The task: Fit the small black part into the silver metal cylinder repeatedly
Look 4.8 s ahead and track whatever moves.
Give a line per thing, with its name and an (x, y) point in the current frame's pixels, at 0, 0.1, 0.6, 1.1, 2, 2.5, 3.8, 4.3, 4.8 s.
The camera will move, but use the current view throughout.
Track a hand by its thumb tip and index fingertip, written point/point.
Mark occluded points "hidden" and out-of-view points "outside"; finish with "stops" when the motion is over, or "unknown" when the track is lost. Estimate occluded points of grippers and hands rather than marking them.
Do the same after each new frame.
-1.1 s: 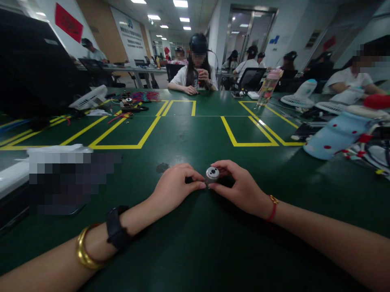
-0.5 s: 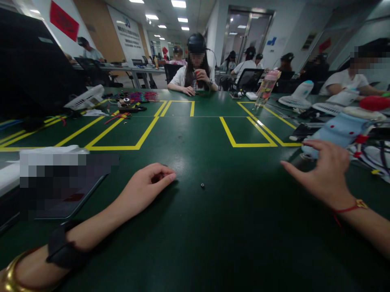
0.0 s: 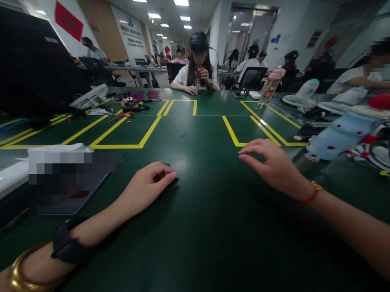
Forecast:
silver metal cylinder: (307, 163) (307, 163) (307, 163) (307, 163) (307, 163) (214, 175) (234, 167) (308, 164) (308, 164)
small black part: (259, 169) (269, 166) (315, 152) (311, 153) (256, 163) (215, 171) (207, 186) (207, 186) hidden
left hand: (177, 175)/(175, 177) (177, 175)/(176, 177) (177, 175)/(176, 178) (177, 176)/(176, 179) (176, 177)/(177, 180) (177, 176)/(176, 180) (199, 182)/(197, 174) (176, 166)/(175, 172) (176, 171)/(174, 176)
right hand: (244, 159)/(242, 157) (278, 148)/(278, 146) (316, 153)/(321, 153) (314, 156)/(316, 154) (306, 163)/(315, 156) (220, 182)/(216, 170) (235, 172)/(233, 153) (294, 165)/(312, 144) (241, 164)/(240, 164)

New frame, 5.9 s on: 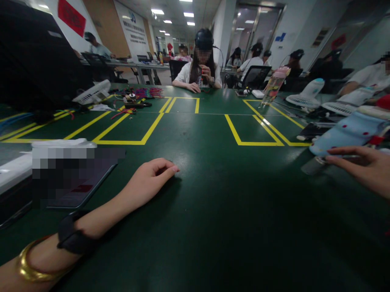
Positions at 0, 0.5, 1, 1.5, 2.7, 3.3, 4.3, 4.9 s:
silver metal cylinder: (313, 165) (312, 164) (216, 172) (215, 174) (309, 162) stops
small black part: (324, 159) (276, 163) (217, 167) (216, 168) (208, 180) hidden (315, 155) (269, 162)
left hand: (179, 168)/(177, 173) (179, 168)/(177, 174) (179, 167)/(176, 173) (216, 166)/(218, 166) (177, 163)/(177, 166) (178, 163)/(179, 170) stops
right hand: (326, 160)/(330, 156) (314, 167)/(323, 157) (219, 181)/(216, 164) (213, 185)/(217, 161) (290, 165)/(304, 149) (284, 150)/(283, 149) (317, 158)/(321, 156) (312, 163)/(321, 155)

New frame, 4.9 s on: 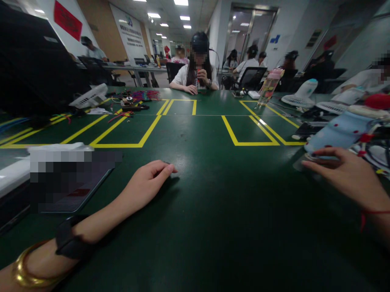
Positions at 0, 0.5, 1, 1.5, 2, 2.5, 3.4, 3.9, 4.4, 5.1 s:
silver metal cylinder: (302, 162) (212, 175) (212, 176) (214, 176) (301, 157) (300, 160) (300, 160) (300, 160) (273, 157) (214, 173)
small black part: (264, 161) (212, 170) (213, 169) (207, 185) (205, 183) (245, 170) (305, 149) hidden hidden (214, 168)
left hand: (175, 166)/(177, 172) (174, 167)/(176, 172) (212, 165)/(212, 166) (207, 185)/(207, 179) (168, 164)/(169, 165) (173, 167)/(171, 171) (174, 168)/(172, 173) (173, 169)/(172, 174) (175, 169)/(172, 174) (210, 170)/(213, 165)
right hand: (306, 161)/(315, 153) (217, 183)/(213, 169) (212, 187)/(214, 165) (215, 186)/(214, 163) (296, 161)/(305, 149) (211, 180)/(211, 176) (309, 153)/(312, 151) (307, 157)/(312, 150) (276, 161)/(282, 150) (212, 185)/(217, 164)

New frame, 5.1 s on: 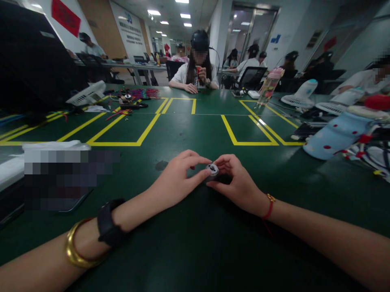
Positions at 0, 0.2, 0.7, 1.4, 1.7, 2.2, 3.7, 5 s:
silver metal cylinder: (212, 173) (212, 173) (213, 173) (304, 163) (304, 163) (304, 163) (274, 159) (214, 172)
small black part: (213, 168) (214, 166) (208, 182) (204, 181) (204, 181) hidden hidden (206, 179)
left hand: (209, 170)/(212, 164) (215, 167)/(216, 167) (206, 181)/(205, 181) (175, 170)/(174, 170) (176, 171)/(176, 170) (175, 172)/(177, 170) (176, 174)/(177, 173) (206, 179)/(206, 180)
right hand: (210, 185)/(216, 164) (210, 184)/(214, 164) (214, 184)/(212, 165) (299, 166)/(312, 151) (219, 185)/(215, 172) (312, 148)/(314, 147) (277, 168)/(284, 152) (215, 182)/(212, 163)

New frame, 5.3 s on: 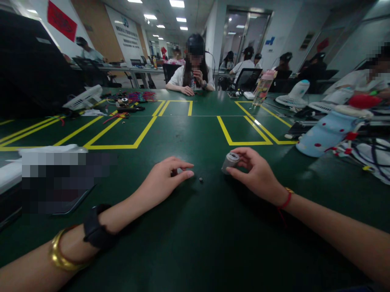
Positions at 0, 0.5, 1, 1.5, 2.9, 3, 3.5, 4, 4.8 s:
silver metal cylinder: (230, 162) (296, 160) (296, 160) (296, 160) (239, 162) (214, 169) (208, 172) (206, 172) (298, 161)
small black part: (201, 179) (201, 179) (259, 163) (306, 151) (244, 156) (218, 163) (209, 166) (198, 178) (198, 179)
left hand: (192, 173)/(194, 168) (170, 167)/(171, 169) (171, 170)/(171, 172) (172, 172)/(172, 173) (172, 173)/(172, 174) (171, 173)/(171, 174) (203, 167)/(206, 164) (197, 178)/(198, 179) (174, 175)/(176, 168)
right hand: (232, 169)/(233, 154) (282, 164)/(295, 147) (227, 164)/(226, 164) (309, 152)/(309, 153) (241, 170)/(245, 154) (218, 178)/(219, 161) (206, 184)/(211, 159) (207, 184)/(206, 166) (295, 165)/(308, 153)

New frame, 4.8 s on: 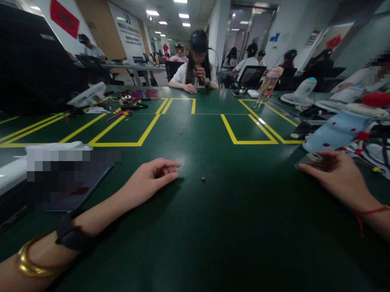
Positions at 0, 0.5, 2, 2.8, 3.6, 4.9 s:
silver metal cylinder: (306, 161) (306, 163) (273, 161) (211, 172) (278, 154) (302, 160)
small black part: (204, 178) hidden (280, 155) (212, 159) (204, 179) (310, 151)
left hand: (179, 174)/(181, 166) (179, 175)/(179, 170) (180, 173)/(179, 170) (210, 160)/(210, 161) (179, 169)/(178, 166) (177, 174)/(176, 175)
right hand: (302, 165)/(317, 153) (208, 175)/(209, 173) (274, 169)/(278, 154) (211, 182)/(212, 162) (275, 160)/(281, 147) (313, 155)/(315, 152)

